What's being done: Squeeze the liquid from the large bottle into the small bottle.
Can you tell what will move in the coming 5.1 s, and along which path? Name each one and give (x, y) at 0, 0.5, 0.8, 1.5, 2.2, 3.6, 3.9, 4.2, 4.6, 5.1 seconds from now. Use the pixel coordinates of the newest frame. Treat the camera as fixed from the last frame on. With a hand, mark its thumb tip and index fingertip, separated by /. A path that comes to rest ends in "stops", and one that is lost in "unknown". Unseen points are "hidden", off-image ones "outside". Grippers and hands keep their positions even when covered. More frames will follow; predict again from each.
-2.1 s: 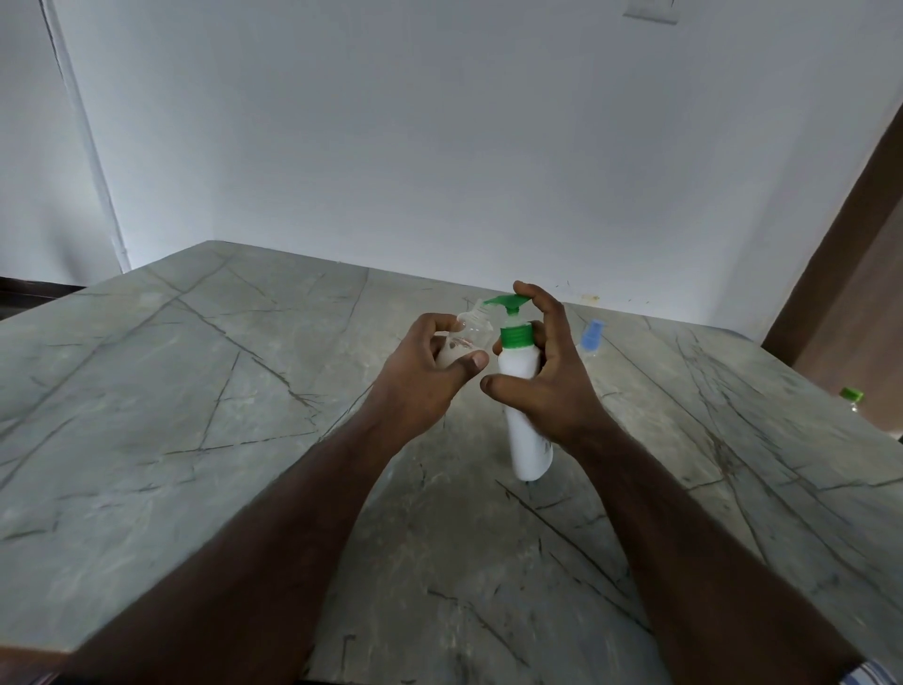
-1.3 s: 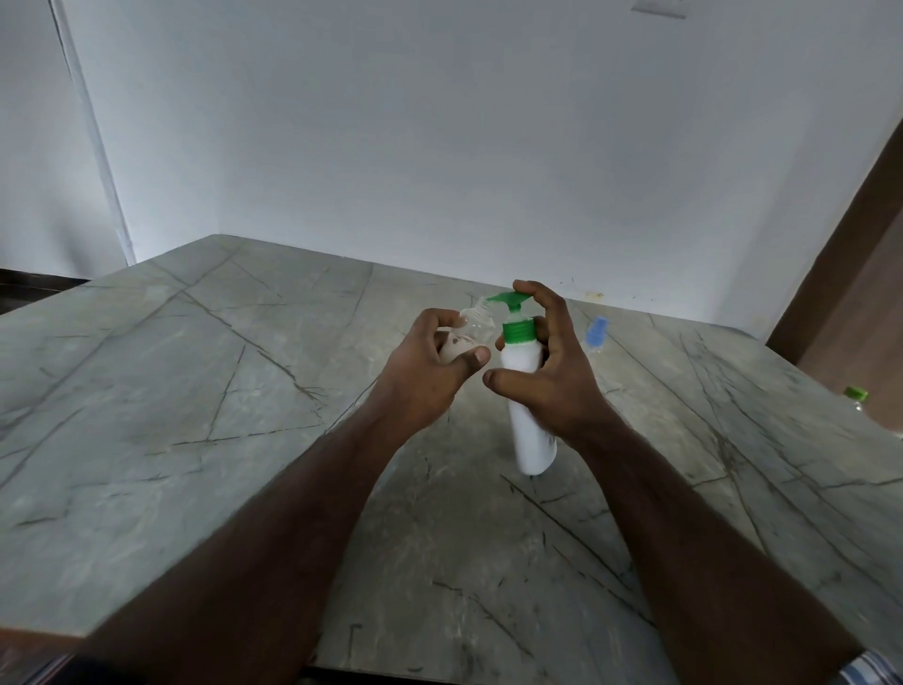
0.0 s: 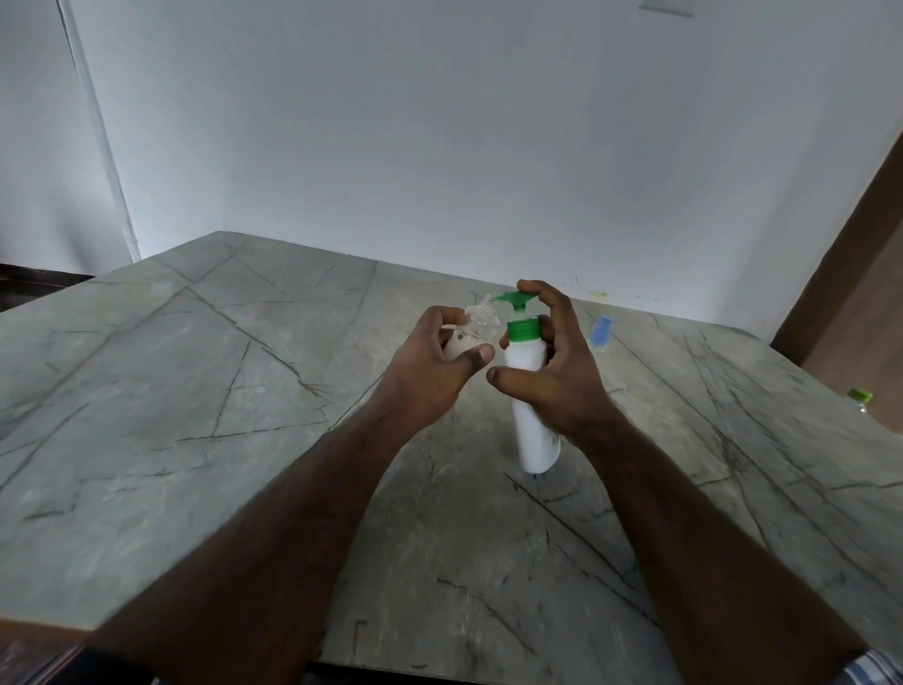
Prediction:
left hand: (487, 344)/(461, 312) (488, 345)/(461, 313) (491, 351)/(468, 315) (487, 381)/(475, 310) (490, 372)/(474, 308) stops

